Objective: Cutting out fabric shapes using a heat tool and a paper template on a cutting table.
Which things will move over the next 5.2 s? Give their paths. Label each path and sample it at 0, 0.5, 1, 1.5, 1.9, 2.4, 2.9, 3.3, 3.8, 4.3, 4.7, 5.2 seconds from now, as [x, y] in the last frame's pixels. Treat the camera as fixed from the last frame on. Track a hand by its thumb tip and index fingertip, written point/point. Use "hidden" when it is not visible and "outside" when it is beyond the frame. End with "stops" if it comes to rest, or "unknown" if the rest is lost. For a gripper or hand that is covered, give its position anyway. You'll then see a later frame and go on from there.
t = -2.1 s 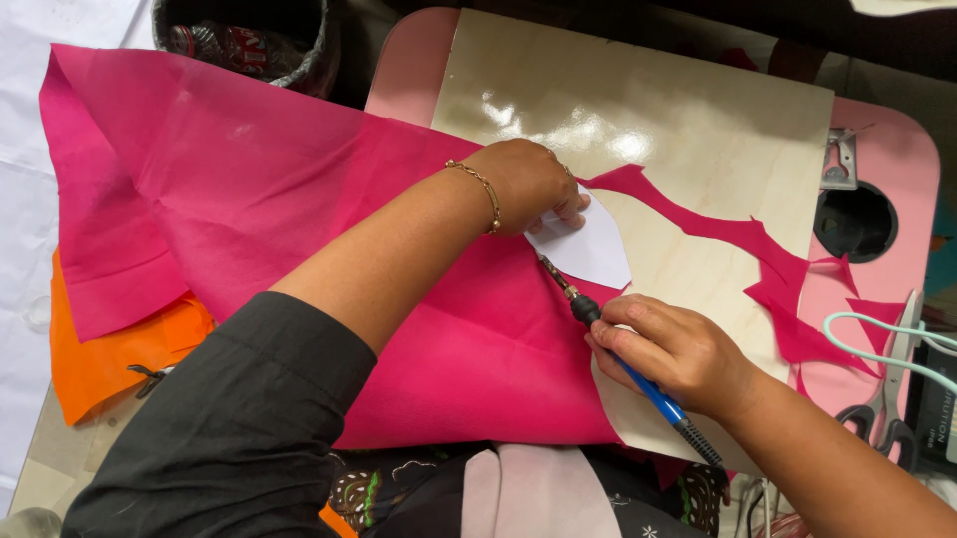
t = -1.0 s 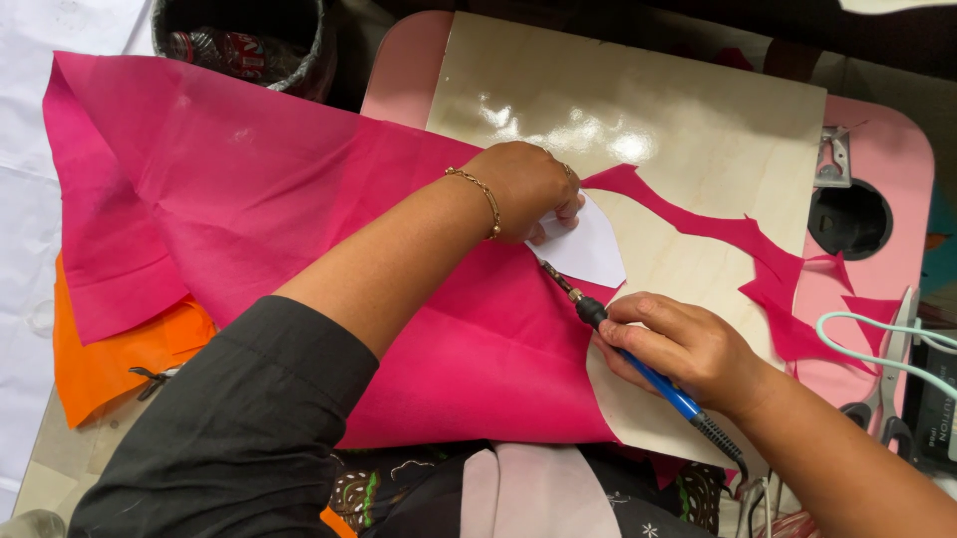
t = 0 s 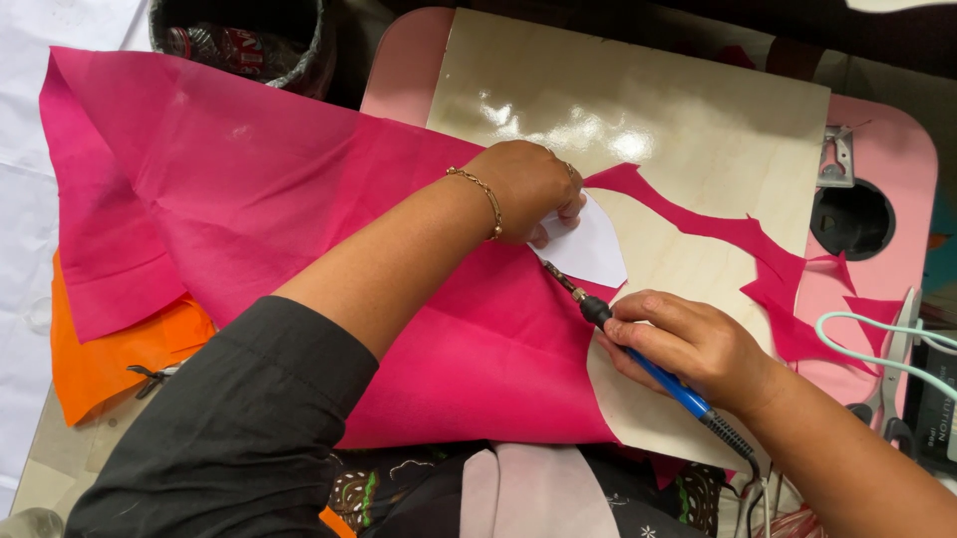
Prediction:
blue soldering iron: [643, 362] [659, 359] [666, 347] [674, 344] [678, 346] [685, 349] [692, 349] [695, 349] [700, 350] [706, 352] stops
left hand: [536, 239]/[566, 221] [537, 240]/[567, 220] [537, 244]/[562, 225] [537, 244]/[560, 227] [538, 245]/[562, 227] [550, 256]/[561, 226] [554, 262]/[563, 227] [554, 260]/[564, 227] [557, 261]/[566, 226] [560, 263]/[566, 224] [558, 263]/[567, 221] [571, 269]/[571, 218]
right hand: [609, 340]/[610, 336] [619, 337]/[623, 334] [627, 335]/[637, 319] [634, 335]/[639, 317] [640, 335]/[646, 320] [644, 339]/[649, 325] [650, 338]/[656, 323] [652, 337]/[661, 324] [655, 340]/[665, 326] [661, 339]/[669, 326] [665, 339]/[671, 326] [671, 341]/[676, 328]

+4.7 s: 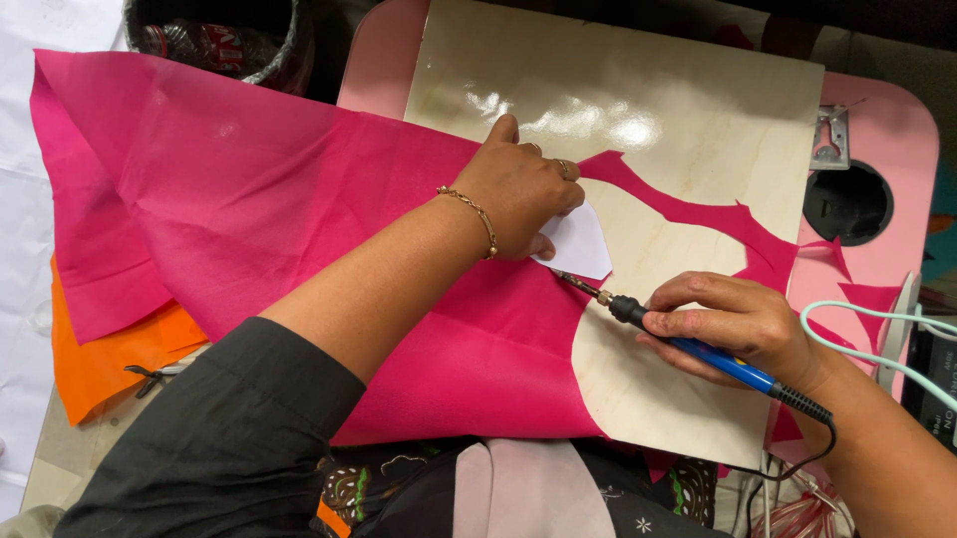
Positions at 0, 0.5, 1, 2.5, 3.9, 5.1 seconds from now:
blue soldering iron: [688, 347] [693, 348] [698, 349] [712, 350] [729, 357] [741, 363]
left hand: [542, 256]/[551, 214] [555, 263]/[555, 211] [553, 259]/[563, 210] [561, 259]/[556, 249] [570, 262]/[557, 248] [586, 263]/[563, 244]
right hand: [645, 334]/[650, 321] [651, 336]/[655, 322] [653, 338]/[663, 324] [664, 342]/[676, 325] [681, 345]/[691, 331] [693, 355]/[703, 337]

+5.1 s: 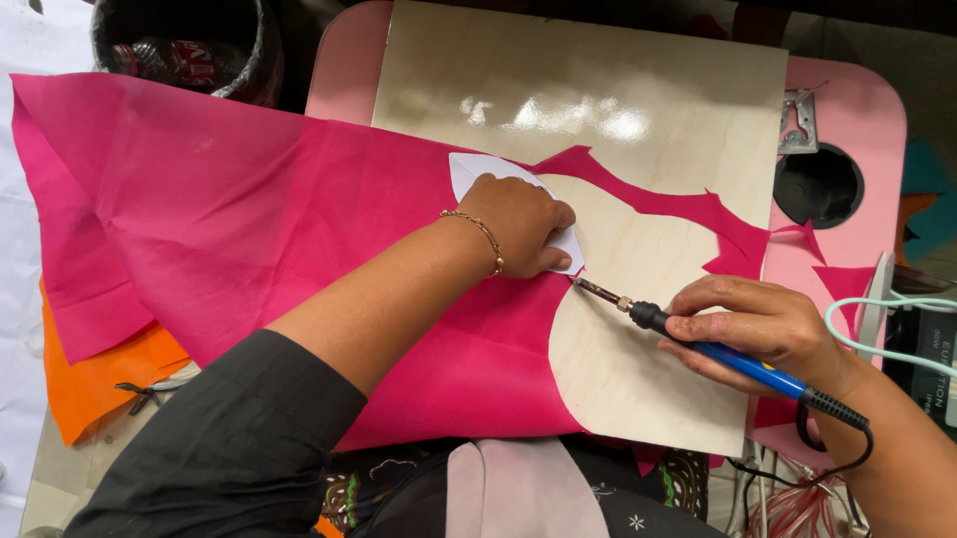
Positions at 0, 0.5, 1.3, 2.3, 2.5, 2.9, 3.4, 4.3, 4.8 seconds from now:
blue soldering iron: [712, 351] [716, 353] [727, 356] [588, 216] [585, 221] [585, 219] [628, 185] [665, 232] [656, 178]
white petal-shaped paper template: [517, 206] [517, 206] [517, 206] [512, 201] [513, 204] [510, 204] [520, 201] [520, 225] [515, 297]
large pink fabric sheet: [283, 245] [283, 245] [283, 245] [273, 264] [270, 267] [263, 275] [272, 263] [274, 270] [260, 311]
left hand: [562, 259]/[540, 242] [566, 264]/[545, 240] [565, 263]/[546, 239] [561, 292]/[549, 256] [559, 339]/[541, 274] [561, 309]/[531, 241] [593, 259]/[538, 215] [604, 304]/[542, 219] [591, 392]/[542, 297]
right hand: [666, 346]/[674, 327] [669, 347]/[677, 328] [675, 357]/[685, 332] [544, 225]/[573, 198] [546, 228]/[572, 202] [544, 232]/[570, 203] [595, 149]/[601, 153] [617, 201]/[626, 199] [607, 185]/[625, 186]

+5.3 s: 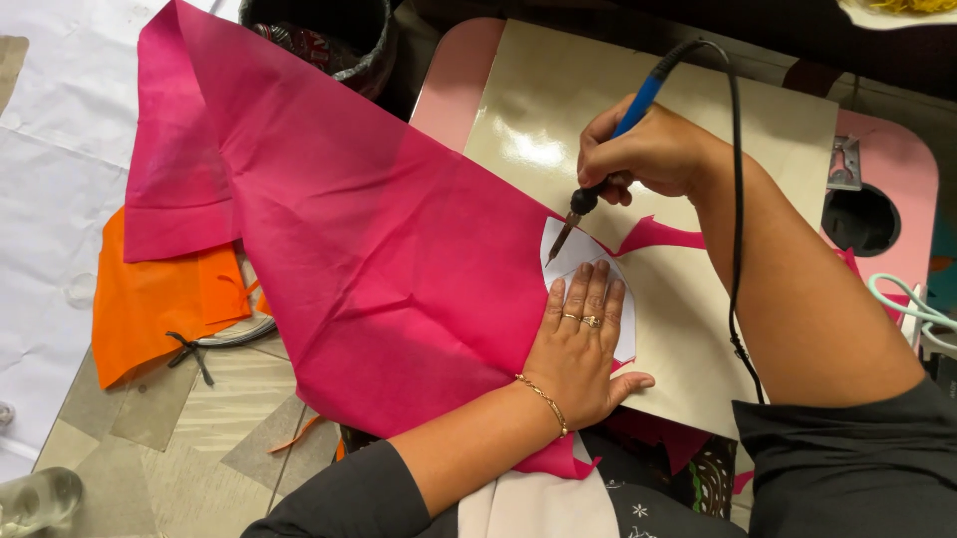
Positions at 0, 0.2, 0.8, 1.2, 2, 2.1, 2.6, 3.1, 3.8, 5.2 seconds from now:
blue soldering iron: [613, 145] [598, 141] [588, 142] [584, 144] [577, 137] [577, 136] [575, 132] [575, 128] [575, 124] [584, 112]
left hand: [656, 379]/[617, 281] [655, 378]/[617, 280] [656, 377]/[618, 278] [656, 377]/[617, 279] [661, 369]/[619, 280] [662, 363]/[618, 281] [663, 359]/[620, 285] [666, 360]/[619, 281] [665, 355]/[619, 283] [665, 340]/[617, 281]
right hand: [584, 178]/[598, 184] [570, 183]/[590, 185] [566, 187]/[580, 188] [561, 189]/[574, 191] [559, 184]/[572, 186] [560, 185]/[571, 186] [557, 181]/[567, 182] [558, 175]/[566, 175] [557, 172]/[567, 171] [561, 160]/[574, 159]

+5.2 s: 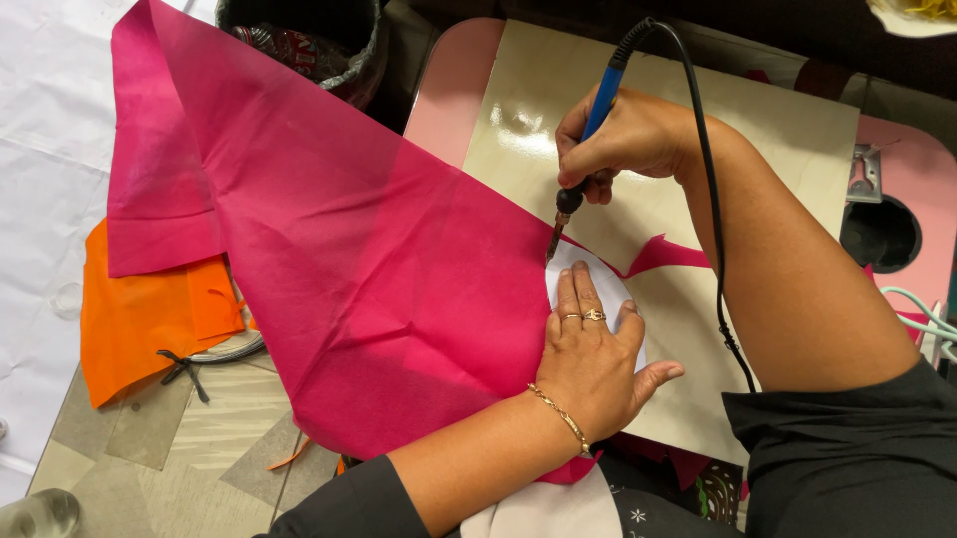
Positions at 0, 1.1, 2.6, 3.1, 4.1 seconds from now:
blue soldering iron: [594, 130] [595, 122] [603, 110] stops
left hand: [679, 370]/[627, 304] [682, 365]/[626, 309] [678, 352]/[623, 306] [677, 353]/[591, 263] [673, 343]/[590, 266]
right hand: [569, 181]/[583, 181] [571, 173]/[585, 171] [575, 157]/[592, 158] [576, 155]/[593, 156] [578, 152]/[594, 150]

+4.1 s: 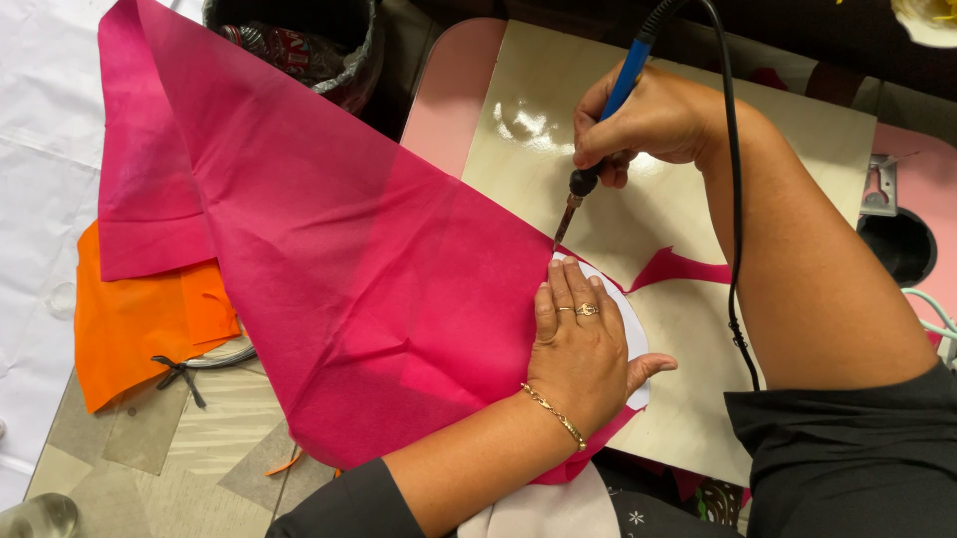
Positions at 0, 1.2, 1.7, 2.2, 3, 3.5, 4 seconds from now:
blue soldering iron: [610, 114] [612, 108] [643, 136] [695, 195] [857, 344] outside [919, 253]
left hand: [676, 360]/[592, 278] [673, 364]/[591, 278] [673, 362]/[586, 275] [667, 365]/[590, 282] [649, 354]/[586, 280] [630, 344]/[583, 280] [619, 337]/[582, 280]
right hand: [581, 163]/[598, 162] [584, 158]/[598, 160] [608, 179]/[614, 184] [635, 219]/[641, 220] [846, 320]/[820, 316] outside/[934, 225] [929, 242]/[890, 223]

